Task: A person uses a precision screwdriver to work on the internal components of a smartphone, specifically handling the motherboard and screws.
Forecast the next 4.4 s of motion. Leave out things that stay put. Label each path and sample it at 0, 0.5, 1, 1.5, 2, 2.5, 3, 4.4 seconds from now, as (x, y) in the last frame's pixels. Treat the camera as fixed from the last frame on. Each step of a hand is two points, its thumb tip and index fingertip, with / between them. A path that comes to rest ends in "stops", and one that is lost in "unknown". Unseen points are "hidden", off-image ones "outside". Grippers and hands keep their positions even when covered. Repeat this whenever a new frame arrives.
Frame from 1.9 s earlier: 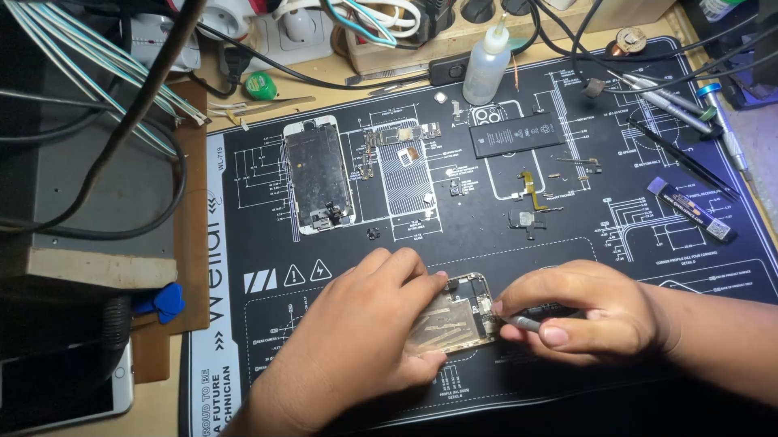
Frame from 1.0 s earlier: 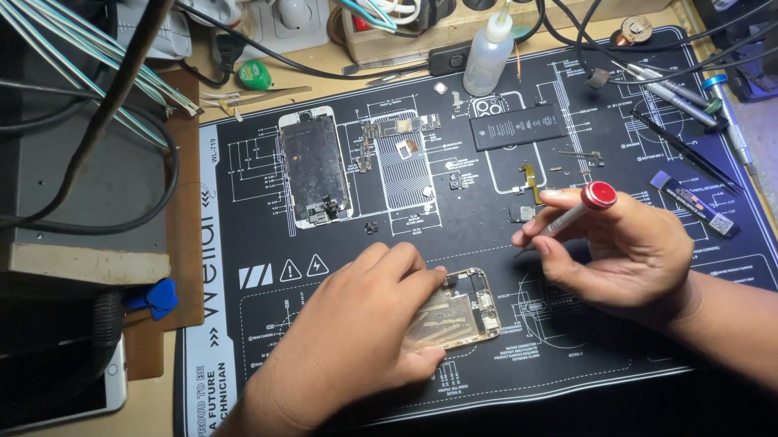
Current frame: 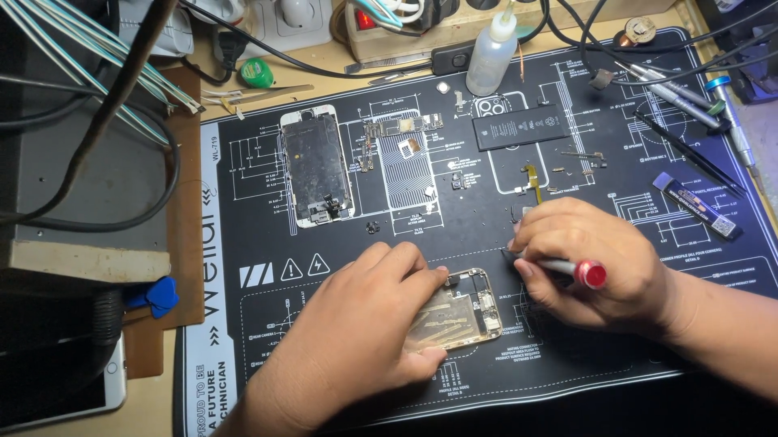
silver precision screwdriver with red cap: (560, 266) (561, 315) (583, 281) (626, 305) (544, 292) (530, 302) (524, 322) (519, 307)
left hand: (438, 355)/(443, 275) (438, 353)/(444, 274) (438, 356)/(443, 273) (437, 351)/(441, 278) (431, 311)/(430, 290) (433, 314)/(432, 289) stops
right hand: (523, 263)/(527, 260) (516, 292)/(514, 270) (534, 269)/(515, 251) (550, 306)/(542, 281) (519, 310)/(572, 273) (525, 317)/(549, 286) (525, 339)/(497, 320) (518, 320)/(534, 303)

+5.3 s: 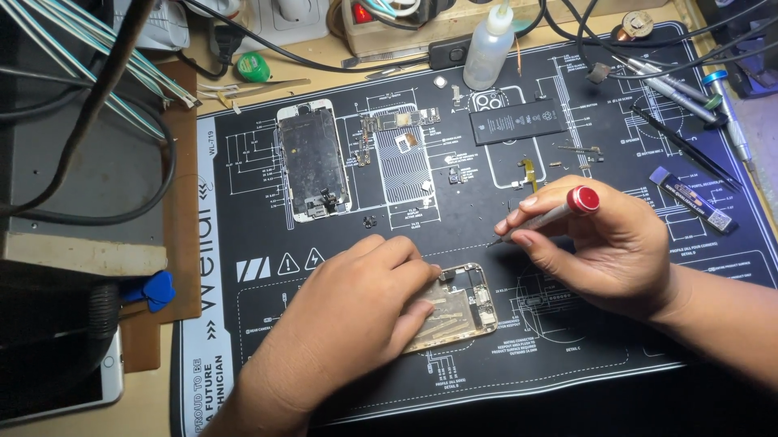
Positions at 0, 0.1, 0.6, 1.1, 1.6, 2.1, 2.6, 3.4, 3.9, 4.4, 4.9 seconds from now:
silver precision screwdriver with red cap: (547, 217) (541, 216) (531, 246) (538, 307) (557, 290) (623, 273) (630, 254) (527, 278) (522, 279) (511, 290) (505, 291)
left hand: (430, 307)/(428, 281) (432, 307)/(428, 283) (429, 309)/(429, 281) (430, 310)/(425, 284) (431, 309)/(424, 283) (429, 306)/(427, 281) (428, 301)/(425, 283) (416, 293)/(422, 281) stops
right hand: (522, 242)/(526, 215) (518, 241)/(519, 215) (507, 256)/(506, 240) (496, 287)/(487, 261) (513, 276)/(494, 253) (553, 268)/(558, 256) (556, 260)/(602, 209) (502, 298)/(550, 261) (500, 299)/(542, 261) (506, 306)/(525, 285) (509, 307)/(524, 288)

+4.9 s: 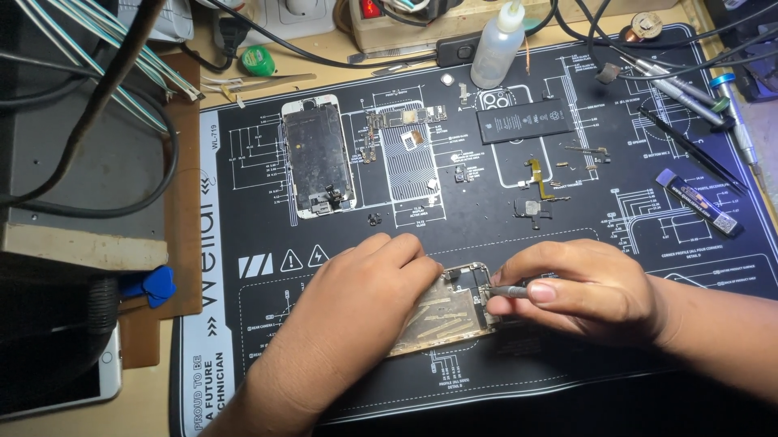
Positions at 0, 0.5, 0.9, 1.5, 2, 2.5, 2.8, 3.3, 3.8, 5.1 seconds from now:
silver precision screwdriver with red cap: (513, 291) (512, 296) (513, 293) (515, 288) (519, 282) (571, 246) (565, 195) (540, 218) (538, 280) (538, 291)
right hand: (516, 307)/(533, 289) (530, 318)/(525, 306) (529, 311)/(528, 307) (532, 302)/(536, 289) (512, 298)/(541, 274) (535, 262)/(663, 192) (537, 219)/(544, 178) (513, 234)/(512, 214) (502, 266)/(494, 252) (524, 305)/(573, 272)

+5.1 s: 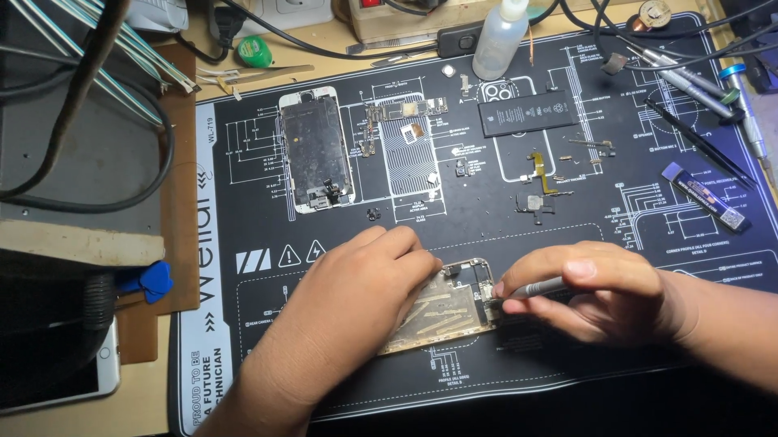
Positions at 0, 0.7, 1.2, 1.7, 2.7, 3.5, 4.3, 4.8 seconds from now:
silver precision screwdriver with red cap: (540, 288) (526, 313) (537, 342) (529, 314) (577, 228) (552, 234) (565, 311) (586, 292)
right hand: (525, 301)/(576, 269) (545, 333)/(503, 301) (555, 379)/(502, 313) (554, 333)/(502, 294) (544, 261)/(649, 143) (515, 248)/(512, 232) (517, 286)/(498, 268) (532, 278)/(500, 252)

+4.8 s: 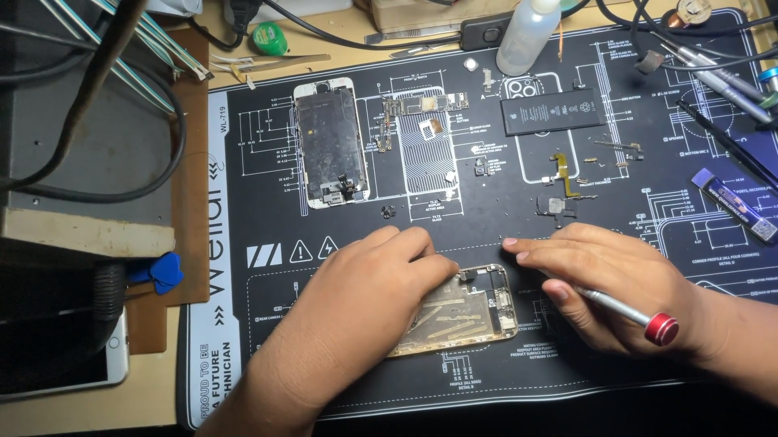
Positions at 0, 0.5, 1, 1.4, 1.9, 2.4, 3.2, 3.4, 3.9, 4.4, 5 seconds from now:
silver precision screwdriver with red cap: (611, 305) (668, 322) (682, 241) (665, 237) (611, 320) (610, 316) (565, 334) (565, 341) (542, 272) (614, 271) (604, 296)
gold phone rear housing: (451, 312) (452, 310) (476, 312) (475, 321) (470, 325) (471, 322) (466, 332) (467, 334) (453, 317) (453, 317) (459, 313)
small metal bracket: hidden hidden hidden hidden hidden (509, 302) (498, 298) (507, 298) (502, 232) (494, 230) (485, 227)
left hand: (421, 289)/(443, 276) (430, 284)/(443, 271) (495, 300)/(490, 299) (500, 307)/(503, 301) (491, 298)/(490, 295) (494, 302)/(490, 297) (489, 300)/(484, 301) (496, 303)/(493, 301) (494, 240)/(500, 230) (491, 226)/(480, 243) (480, 365)/(479, 260)
right hand: (554, 287)/(521, 258) (598, 305)/(596, 288) (611, 256)/(760, 152) (609, 255)/(727, 204) (549, 342)/(566, 327) (550, 339)/(565, 322) (532, 299)/(507, 284) (546, 302)/(521, 292) (531, 254)/(517, 227) (567, 227)/(560, 219) outside/(676, 292)

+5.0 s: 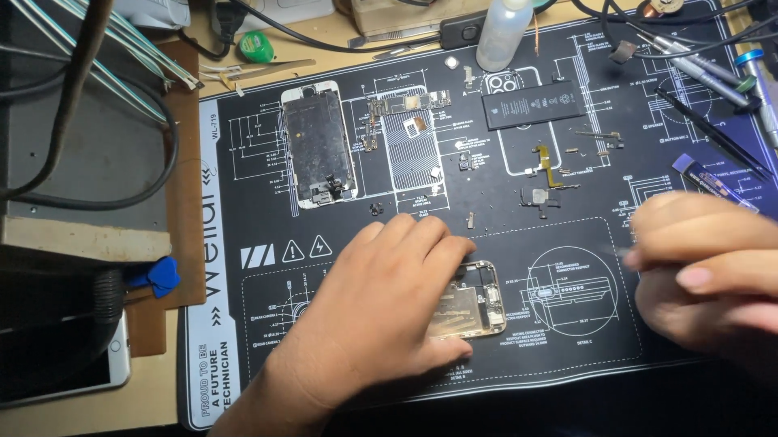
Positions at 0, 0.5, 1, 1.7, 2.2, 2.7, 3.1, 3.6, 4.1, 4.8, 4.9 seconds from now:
silver precision screwdriver with red cap: (585, 281) (578, 301) (534, 331) (525, 354) (527, 367) (523, 349) (520, 337) (550, 307) (532, 240) (521, 250) (528, 250)
left hand: (470, 354)/(465, 252) (457, 350)/(439, 294) (457, 348)/(436, 294) (455, 346)/(433, 296) (456, 349)/(431, 297) (457, 350)/(429, 294) (459, 349)/(429, 295) (461, 355)/(434, 292) (414, 247)/(400, 260) (426, 251)/(440, 227) (421, 249)/(432, 225)
right hand: (775, 329)/(660, 275) (592, 289)/(517, 305) (527, 337)/(556, 336) (536, 391)/(497, 338) (535, 414)/(489, 344) (530, 384)/(495, 338) (527, 361)/(493, 323) (536, 330)/(577, 295) (507, 252)/(496, 250) (499, 262)/(488, 263) (501, 262)/(490, 261)

